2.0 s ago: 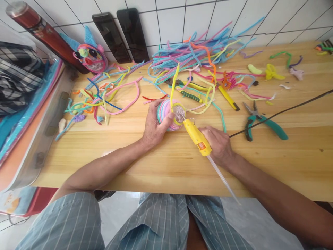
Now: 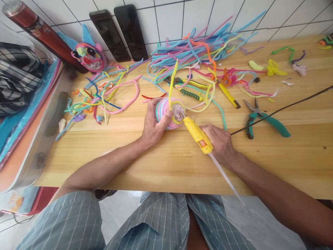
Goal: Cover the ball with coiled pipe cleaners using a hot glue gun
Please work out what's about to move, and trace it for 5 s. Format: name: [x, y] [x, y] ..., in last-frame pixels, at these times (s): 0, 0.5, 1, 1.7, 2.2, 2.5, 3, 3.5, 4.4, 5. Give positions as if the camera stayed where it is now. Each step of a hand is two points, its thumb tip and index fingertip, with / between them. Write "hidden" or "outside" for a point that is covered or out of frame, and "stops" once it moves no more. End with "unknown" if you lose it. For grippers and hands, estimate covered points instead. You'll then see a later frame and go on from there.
left hand: [170, 114]/[164, 100] [171, 115]/[164, 100] [171, 114]/[164, 100] [170, 115]/[164, 100] [170, 117]/[165, 100] [170, 117]/[165, 100] [170, 116]/[164, 100] [172, 117]/[166, 101] [174, 118]/[166, 101] [176, 119]/[166, 102]

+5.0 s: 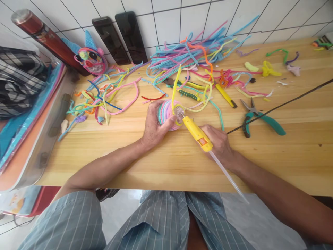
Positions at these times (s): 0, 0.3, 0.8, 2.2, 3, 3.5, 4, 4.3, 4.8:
left hand: [174, 118]/[165, 102] [176, 120]/[164, 103] [177, 122]/[166, 103] [181, 127]/[166, 106] [181, 128]/[167, 106] [185, 133]/[170, 108] stops

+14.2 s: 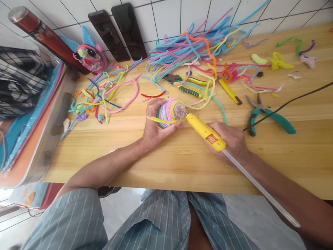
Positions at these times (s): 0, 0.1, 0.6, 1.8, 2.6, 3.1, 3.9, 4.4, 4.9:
yellow hot glue gun: [206, 133] [204, 131] [206, 130] hidden [310, 105] stops
yellow utility knife: [230, 92] [230, 92] [230, 92] [230, 92] [225, 89] [241, 94] [192, 122] stops

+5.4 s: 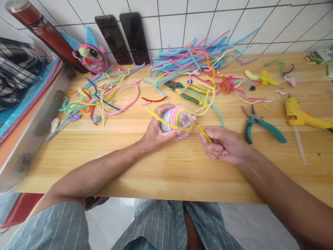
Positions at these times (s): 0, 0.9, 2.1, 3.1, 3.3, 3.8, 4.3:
yellow utility knife: [204, 133] [235, 117] [231, 129] [231, 129] [231, 129] [231, 129] hidden
left hand: [183, 135]/[174, 108] [184, 136]/[174, 108] [180, 132]/[176, 108] [177, 126]/[176, 107] [177, 126]/[180, 108] [183, 136]/[183, 108] [186, 138]/[183, 107]
right hand: [199, 132]/[204, 142] [238, 121]/[234, 113] [191, 132]/[192, 117] [246, 107]/[248, 105] [259, 116]/[266, 117] [201, 139]/[203, 116] [188, 142]/[196, 110]

